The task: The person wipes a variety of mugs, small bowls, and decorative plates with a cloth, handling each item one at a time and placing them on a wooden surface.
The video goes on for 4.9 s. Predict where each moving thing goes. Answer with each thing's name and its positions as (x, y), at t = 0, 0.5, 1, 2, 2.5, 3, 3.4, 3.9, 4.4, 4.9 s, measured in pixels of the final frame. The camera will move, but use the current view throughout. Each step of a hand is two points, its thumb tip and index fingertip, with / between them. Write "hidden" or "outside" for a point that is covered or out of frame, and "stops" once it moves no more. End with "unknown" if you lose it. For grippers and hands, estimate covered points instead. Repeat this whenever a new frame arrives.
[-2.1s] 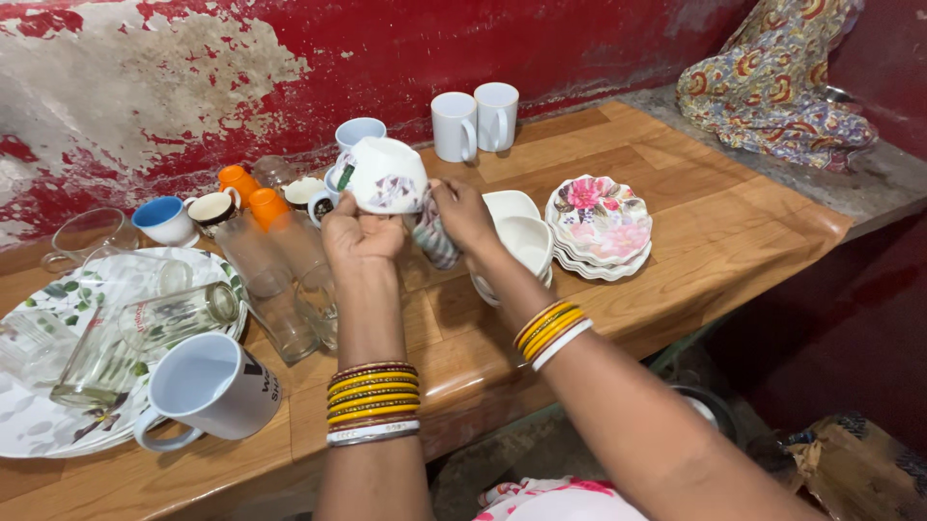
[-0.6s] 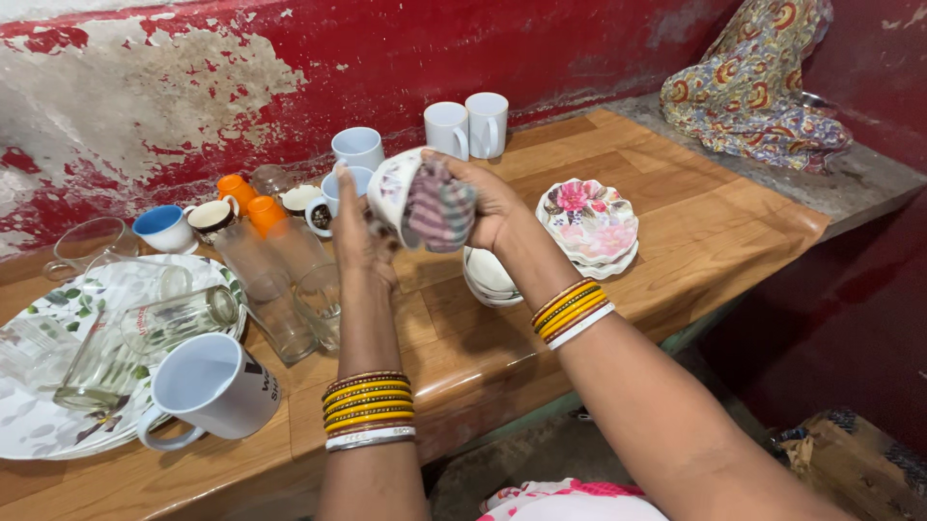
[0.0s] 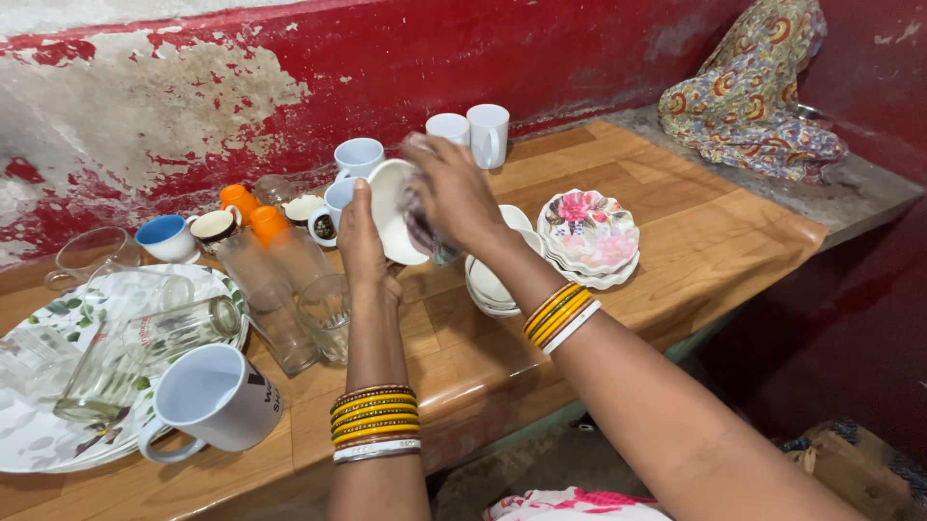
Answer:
small white floral bowl: (397, 211) (409, 233) (388, 211) (348, 210) (341, 214) (436, 180) (511, 160) (539, 162) (533, 184) (526, 169)
checkered cloth: (429, 232) (426, 225) (410, 253) (437, 299) (418, 294) stops
left hand: (354, 178)/(378, 181) (380, 186)/(400, 188) (341, 182)/(368, 181) (297, 179)/(311, 188) (298, 199)/(336, 182) (389, 170)/(401, 188) (483, 145)/(485, 152) (517, 150)/(515, 153) (503, 162)/(508, 175) (489, 152)/(498, 170)
right hand: (416, 187)/(405, 154) (413, 190)/(400, 172) (384, 224)/(371, 195) (404, 255)/(401, 246) (345, 223)/(345, 201) (466, 150)/(461, 166) (528, 120)/(517, 142) (538, 150)/(548, 141) (532, 181)/(536, 164) (536, 181)/(541, 158)

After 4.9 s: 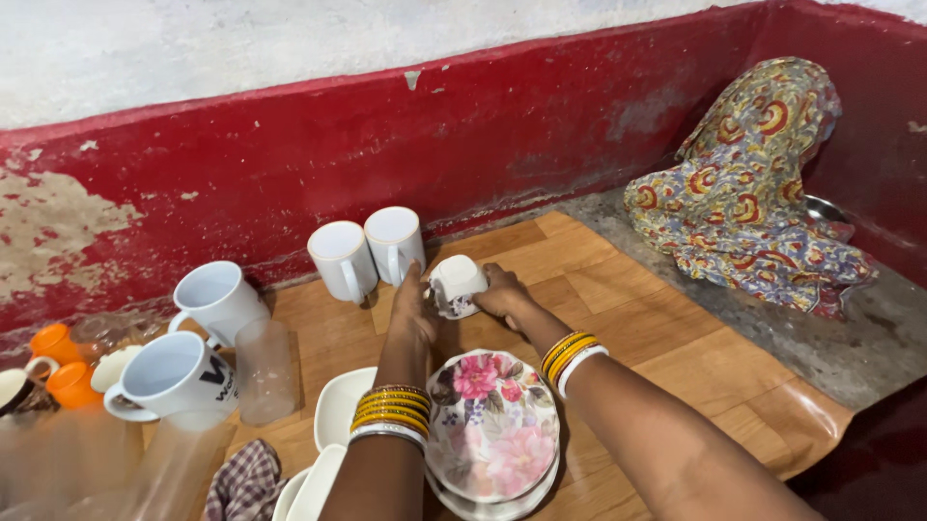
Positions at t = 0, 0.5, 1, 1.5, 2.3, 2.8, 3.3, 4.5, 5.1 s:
small white floral bowl: (346, 405) (346, 405) (339, 382) (176, 428) (1, 487) (48, 449) (88, 416) (43, 493) (19, 497)
checkered cloth: (245, 485) (245, 485) (245, 485) (245, 485) outside outside (50, 513) outside outside
left hand: (412, 262)/(433, 276) (372, 279)/(381, 292) (347, 354)/(350, 356) (184, 465)/(207, 433) (7, 443)/(34, 433) (91, 408)/(114, 400) (87, 396)/(104, 376) (1, 453)/(87, 419) outside/(58, 408)
right hand: (470, 301)/(483, 265) (396, 321)/(395, 301) (375, 333)/(358, 317) (263, 354)/(276, 345) (241, 511)/(246, 470) outside (83, 449)/(79, 403) outside/(113, 486) outside

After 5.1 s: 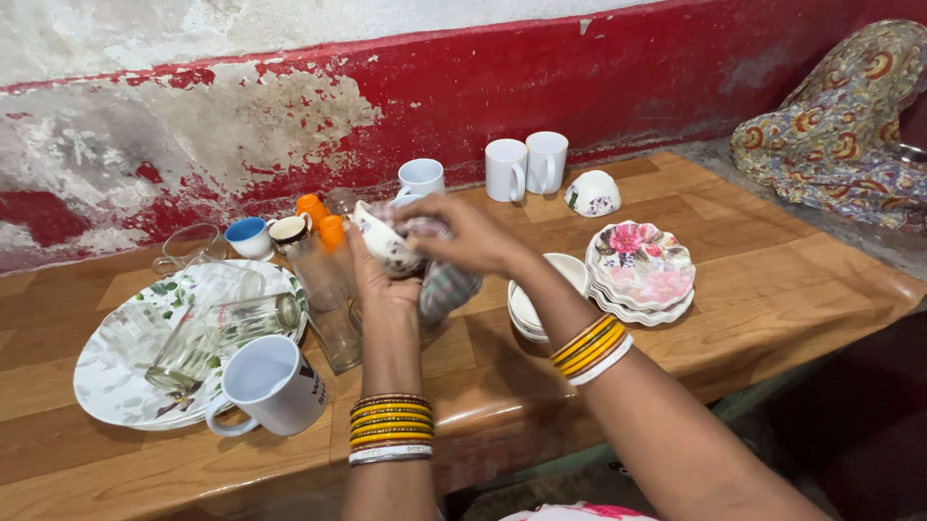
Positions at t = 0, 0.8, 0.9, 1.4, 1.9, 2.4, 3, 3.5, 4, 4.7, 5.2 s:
small white floral bowl: (385, 239) (388, 242) (391, 242) (403, 212) (394, 205) (394, 218) (379, 230) (373, 227) (350, 238) (389, 216) (413, 232)
checkered cloth: (443, 272) (443, 274) (470, 289) (447, 247) (442, 259) (444, 293) (433, 308) (446, 302) (479, 286) (448, 264) (452, 266)
left hand: (339, 218)/(380, 207) (354, 230)/(368, 216) (356, 231)/(366, 218) (372, 216)/(384, 202) (366, 230)/(372, 204) (348, 197)/(388, 194) (339, 211)/(374, 196) (323, 218)/(367, 201) (301, 237)/(336, 204) (333, 197)/(356, 193) (401, 218)/(408, 209)
right hand: (417, 240)/(406, 217) (426, 243)/(406, 211) (448, 227)/(432, 210) (445, 185)/(429, 176) (450, 183)/(431, 193) (435, 276)/(397, 247) (404, 243)/(363, 212) (421, 234)/(397, 223) (426, 215)/(393, 211) (440, 188)/(435, 180) (422, 201)/(409, 185)

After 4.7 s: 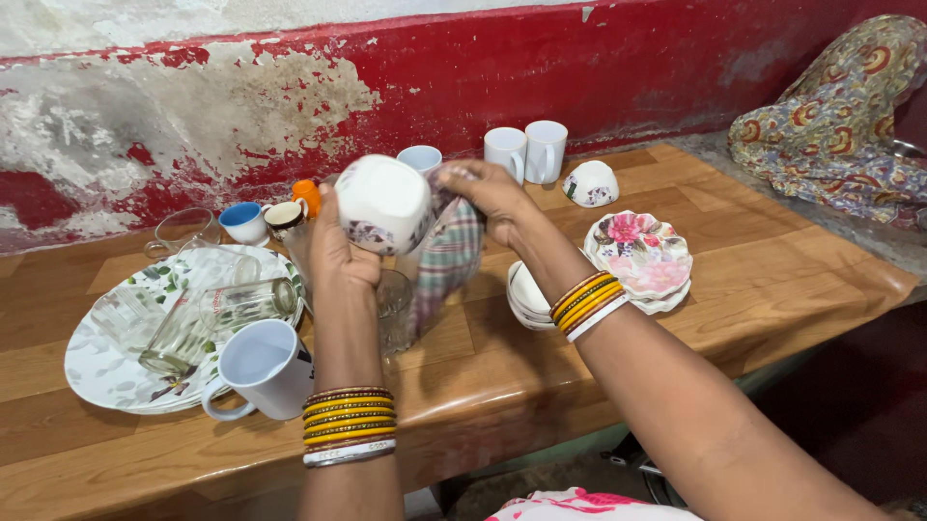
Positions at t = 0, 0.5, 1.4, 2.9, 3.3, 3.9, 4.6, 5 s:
small white floral bowl: (384, 204) (408, 222) (420, 198) (442, 232) (432, 239) (402, 219) (433, 212) (482, 193)
checkered cloth: (446, 249) (447, 253) (431, 263) (484, 300) (473, 280) (486, 295) (430, 299) (430, 299)
left hand: (327, 183)/(350, 180) (395, 207)/(402, 198) (372, 165)/(401, 166) (414, 191)/(446, 206) (405, 198)/(439, 203) (366, 183)/(380, 195) (403, 193)/(417, 189) (453, 173)/(471, 174)
right hand: (436, 175)/(430, 168) (417, 189)/(403, 173) (455, 180)/(446, 187) (449, 231)/(434, 215) (443, 208)/(427, 193) (467, 231)/(465, 217) (444, 209)/(441, 180) (478, 196)/(499, 172)

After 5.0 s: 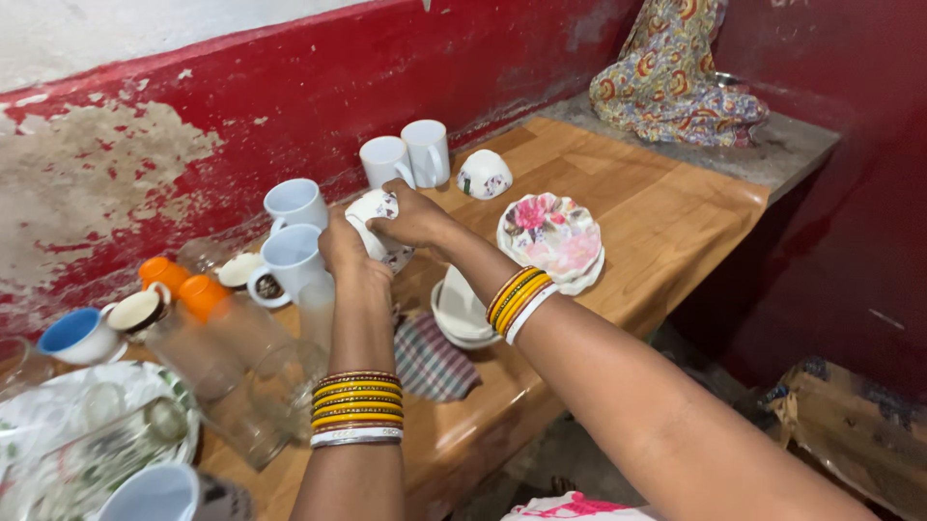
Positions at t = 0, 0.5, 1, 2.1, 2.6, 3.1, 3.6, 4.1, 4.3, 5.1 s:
small white floral bowl: (484, 174) (484, 174) (484, 174) (496, 173) (495, 171) (505, 175) stops
small white floral bowl: (377, 223) (438, 194) (452, 218) (467, 199) (461, 199) (467, 200) stops
small white floral bowl: (462, 298) (462, 298) (462, 298) (462, 298) (462, 298) (462, 298) (462, 298) (449, 275) (416, 267) (312, 280)
checkered cloth: (432, 359) (432, 359) (432, 359) (432, 359) (432, 359) (432, 359) (432, 359) (432, 359) (432, 359) (392, 270)
left hand: (335, 207)/(357, 201) (390, 158)/(398, 171) (412, 181)/(411, 195) (457, 211)/(432, 191) (447, 213)/(428, 199) (436, 229)/(410, 212) (441, 281)/(422, 259) (485, 321)/(461, 287) (438, 295)/(424, 271) (308, 271)/(307, 256)
right hand: (373, 226)/(388, 191) (422, 200)/(438, 182) (445, 229)/(453, 219) (500, 190)/(475, 164) (501, 186)/(472, 160) (455, 212)/(441, 195) (457, 269)/(458, 247) (468, 247)/(453, 237) (425, 225)/(427, 234) (356, 218)/(341, 187)

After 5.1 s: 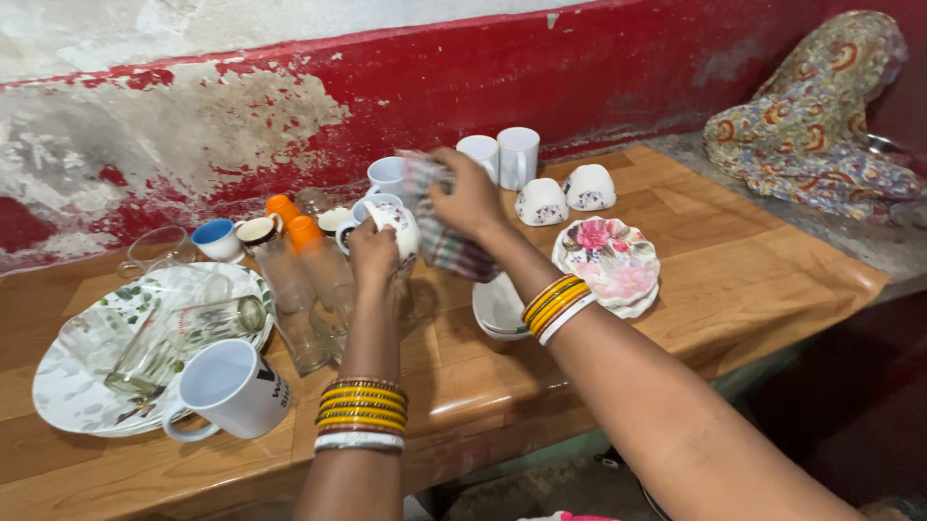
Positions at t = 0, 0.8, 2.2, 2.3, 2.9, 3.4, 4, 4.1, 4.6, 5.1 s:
small white floral bowl: (391, 229) (418, 232) (423, 221) (418, 223) (415, 225) (412, 209) (451, 232) (448, 220) (437, 208) (427, 197)
checkered cloth: (446, 229) (481, 244) (456, 270) (455, 251) (427, 215) (455, 246) (466, 214) (480, 214) (416, 150) (471, 212)
left hand: (391, 222)/(394, 212) (392, 238)/(392, 219) (391, 198)/(430, 203) (378, 202)/(427, 211) (383, 197)/(414, 204) (371, 198)/(409, 187) (442, 186)/(451, 177) (451, 179)/(460, 174) (418, 153)/(422, 151) (418, 166)/(425, 153)
right hand: (435, 185)/(431, 159) (486, 190)/(486, 192) (440, 228)/(427, 211) (436, 218)/(420, 214) (426, 198)/(405, 171) (430, 202)/(426, 191) (437, 179)/(430, 155) (452, 175)/(447, 158) (433, 190)/(407, 158) (452, 156)/(434, 138)

